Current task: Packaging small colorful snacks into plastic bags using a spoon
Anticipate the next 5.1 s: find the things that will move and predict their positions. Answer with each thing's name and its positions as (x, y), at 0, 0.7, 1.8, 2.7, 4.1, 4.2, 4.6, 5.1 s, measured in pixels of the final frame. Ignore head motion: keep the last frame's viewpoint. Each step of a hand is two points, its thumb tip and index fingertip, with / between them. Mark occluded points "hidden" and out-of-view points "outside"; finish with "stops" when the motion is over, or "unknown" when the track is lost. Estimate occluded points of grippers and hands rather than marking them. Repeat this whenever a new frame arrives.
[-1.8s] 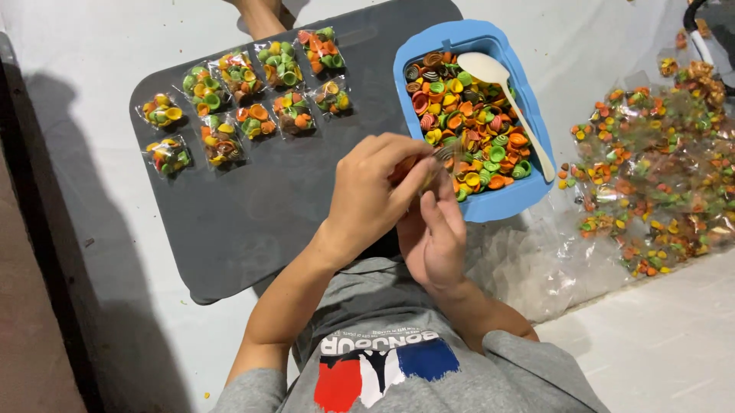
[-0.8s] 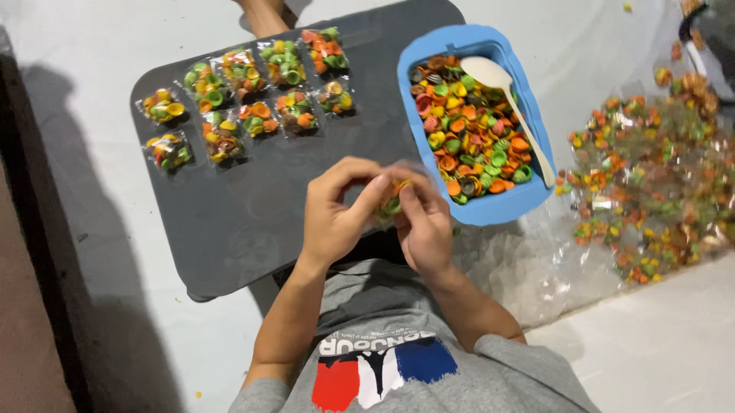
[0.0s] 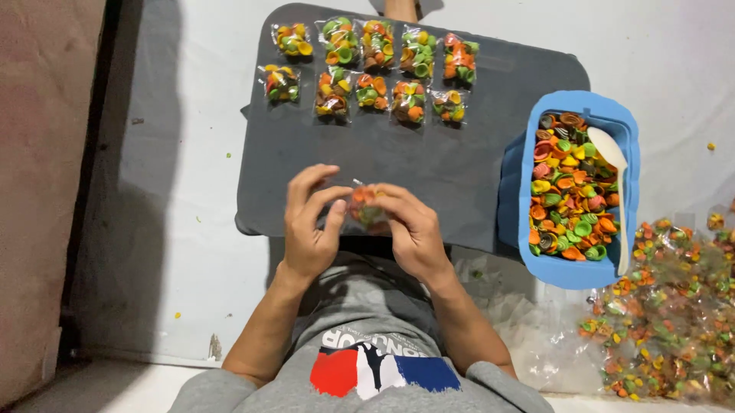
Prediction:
small clear bag of colorful snacks: (366, 205) (322, 178) (289, 124) (292, 136) stops
left hand: (339, 200)/(350, 190) (326, 192)/(309, 168) (271, 115)/(258, 107) (286, 87)/(280, 66) (404, 257)/(405, 248) (406, 258)/(406, 250) (407, 271)/(411, 261) (425, 307)/(436, 296)
right hand: (391, 208)/(368, 201) (336, 214)/(340, 159) (288, 151)/(284, 119) (349, 304)/(333, 281) (521, 318)/(548, 307) (531, 327)/(545, 310) (564, 323)/(561, 320) (615, 331)/(617, 336)

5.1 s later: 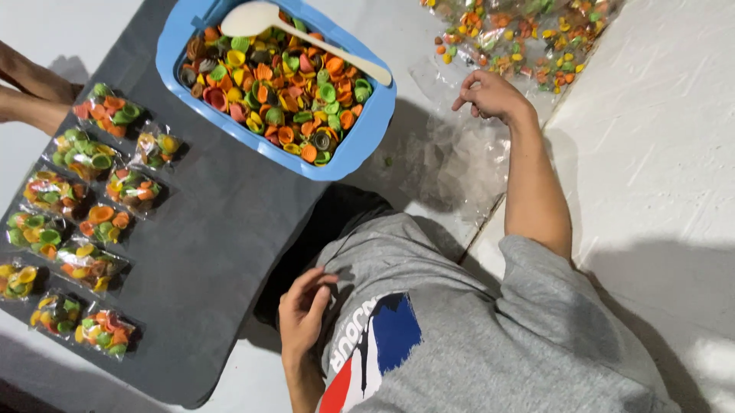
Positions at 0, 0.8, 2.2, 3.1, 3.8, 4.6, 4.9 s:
small clear plastic bag: hidden (326, 215) (308, 220) (325, 211) (333, 203) (249, 198) (235, 197)
white plastic spoon: (299, 34) (299, 34) (299, 34) (299, 34) (299, 34) (291, 39) (286, 11)
left hand: (326, 288)/(323, 270) (339, 225)/(317, 186) (327, 285)/(256, 197) (300, 224)/(302, 177) (331, 206)/(319, 184) (267, 198)/(226, 189) (250, 196)/(207, 187)
right hand: (461, 93)/(464, 94) (320, 198)/(311, 197) (337, 225)/(314, 230) (380, 200)/(322, 223) (341, 232)/(343, 223) (286, 70)/(294, 38) (287, 23)/(299, 20)

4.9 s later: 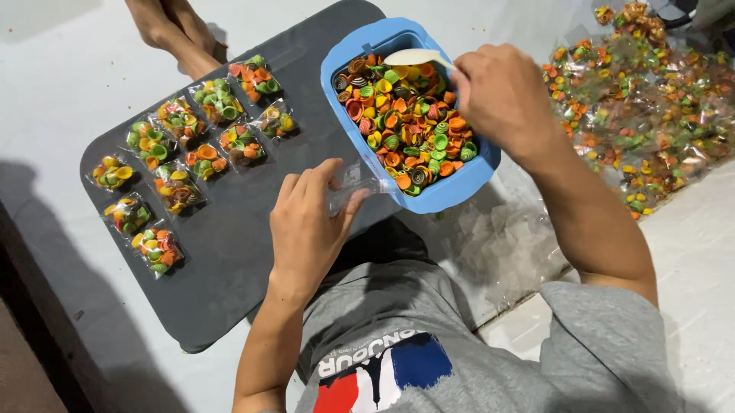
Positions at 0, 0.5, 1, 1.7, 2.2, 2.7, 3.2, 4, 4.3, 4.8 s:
small clear plastic bag: (354, 187) (351, 181) (354, 171) (371, 152) (381, 144) (383, 145) (387, 141) (384, 143) (387, 143) (388, 158)
white plastic spoon: (443, 62) (443, 53) (466, 81) (484, 95) (467, 116) (457, 117) (466, 122) (456, 114) (450, 82) (425, 109)
left hand: (365, 191)/(339, 169) (360, 186)/(333, 161) (367, 179)/(338, 151) (385, 157)/(353, 125) (394, 155)/(365, 119) (400, 152)/(367, 120) (399, 150)/(370, 118) (407, 148)/(369, 110) (402, 148)/(368, 112) (395, 159)/(387, 138)
right hand: (452, 73)/(459, 74) (472, 66)/(475, 68) (492, 81)/(483, 89) (513, 92)/(512, 105) (497, 109)/(522, 130) (488, 122)/(511, 139) (487, 130)/(506, 145) (481, 137)/(491, 145) (470, 106)/(473, 102) (419, 131)/(432, 144)

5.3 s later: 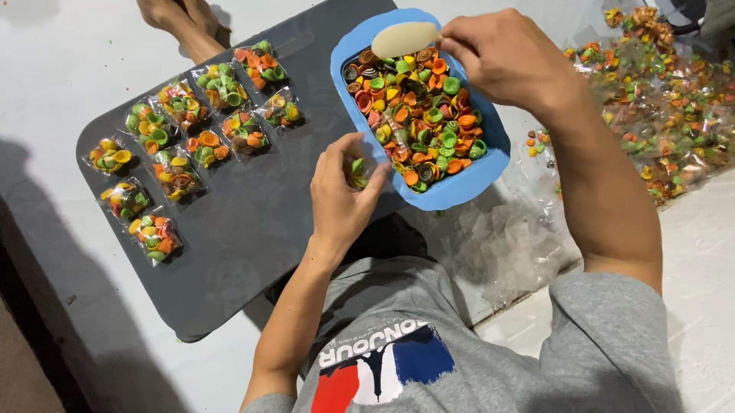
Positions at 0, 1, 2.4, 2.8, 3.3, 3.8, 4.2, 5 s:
small clear plastic bag: (367, 161) (375, 142) (398, 141) (397, 137) (405, 153) (408, 156) (404, 161) (368, 161)
white plastic spoon: (438, 39) (465, 86) (464, 104) (479, 65) (452, 98) (455, 101) (454, 95) (509, 84)
left hand: (387, 165)/(363, 137) (390, 154)/(360, 119) (411, 151)/(384, 106) (423, 161)/(389, 108) (415, 167)/(404, 122) (425, 177)/(402, 124) (401, 182)/(397, 155) (335, 148)/(361, 143)
right hand: (449, 45)/(441, 43) (480, 84)/(499, 97) (476, 108)/(499, 117) (480, 84)/(481, 81) (445, 126)/(455, 140) (436, 118)/(457, 144) (444, 110)/(458, 140) (512, 90)/(523, 84)

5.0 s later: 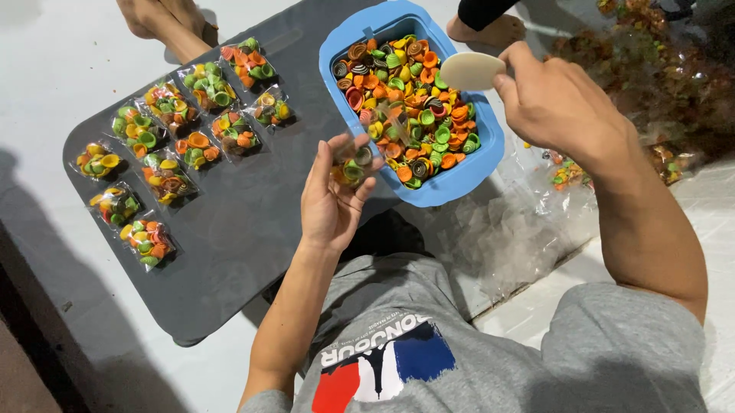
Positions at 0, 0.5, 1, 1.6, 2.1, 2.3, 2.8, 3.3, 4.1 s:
small clear plastic bag: (358, 158) (364, 155) (369, 156) (396, 155) (360, 149) (360, 151) (364, 153) (367, 154) (373, 153)
white plastic spoon: (500, 75) (468, 100) (498, 89) (459, 97) (492, 93) (469, 103) (487, 109) (470, 112) (499, 94)
left hand: (324, 146)/(350, 140) (343, 150)/(352, 131) (339, 143)/(357, 127) (378, 147)/(386, 124) (357, 154)/(351, 127) (355, 154)/(353, 131) (356, 153)/(360, 132) (358, 155)/(360, 130) (387, 167)/(369, 128)
right hand: (502, 81)/(514, 74) (472, 89)/(494, 105) (504, 89)/(514, 105) (473, 85)/(502, 88) (515, 90)/(519, 99) (483, 94)/(504, 109) (490, 107)/(516, 122) (483, 104)/(508, 118) (505, 92)/(520, 113)

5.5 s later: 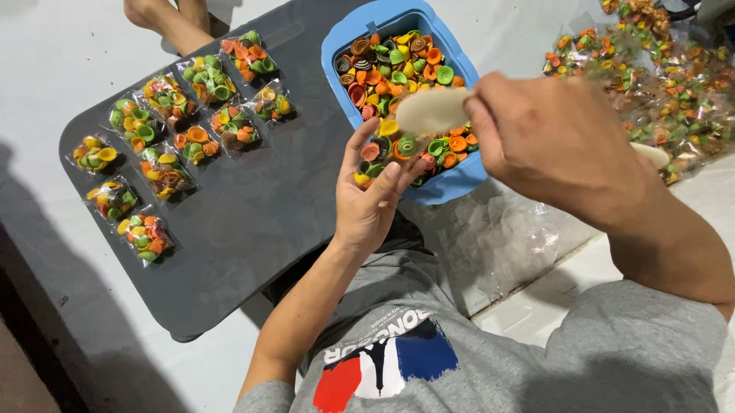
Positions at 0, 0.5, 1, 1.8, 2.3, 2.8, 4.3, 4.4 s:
small clear plastic bag: (385, 153) (368, 155) (356, 153) (359, 153) (362, 153) (375, 152) (356, 156) (357, 156)
white plastic spoon: (463, 112) (506, 81) (470, 67) (467, 83) (472, 92) (495, 86) (458, 99) (458, 100)
left hand: (397, 166)/(377, 124) (368, 158)/(360, 135) (351, 153)/(347, 133) (357, 157)/(351, 134) (359, 155)/(353, 131) (376, 154)/(371, 130) (358, 166)/(348, 132) (358, 167)/(349, 131)
right hand: (474, 106)/(494, 106) (509, 65)/(530, 80) (477, 50)/(490, 73) (470, 69)/(487, 87) (484, 88)/(502, 108) (501, 82)/(535, 99) (466, 92)/(497, 105) (466, 95)/(486, 114)

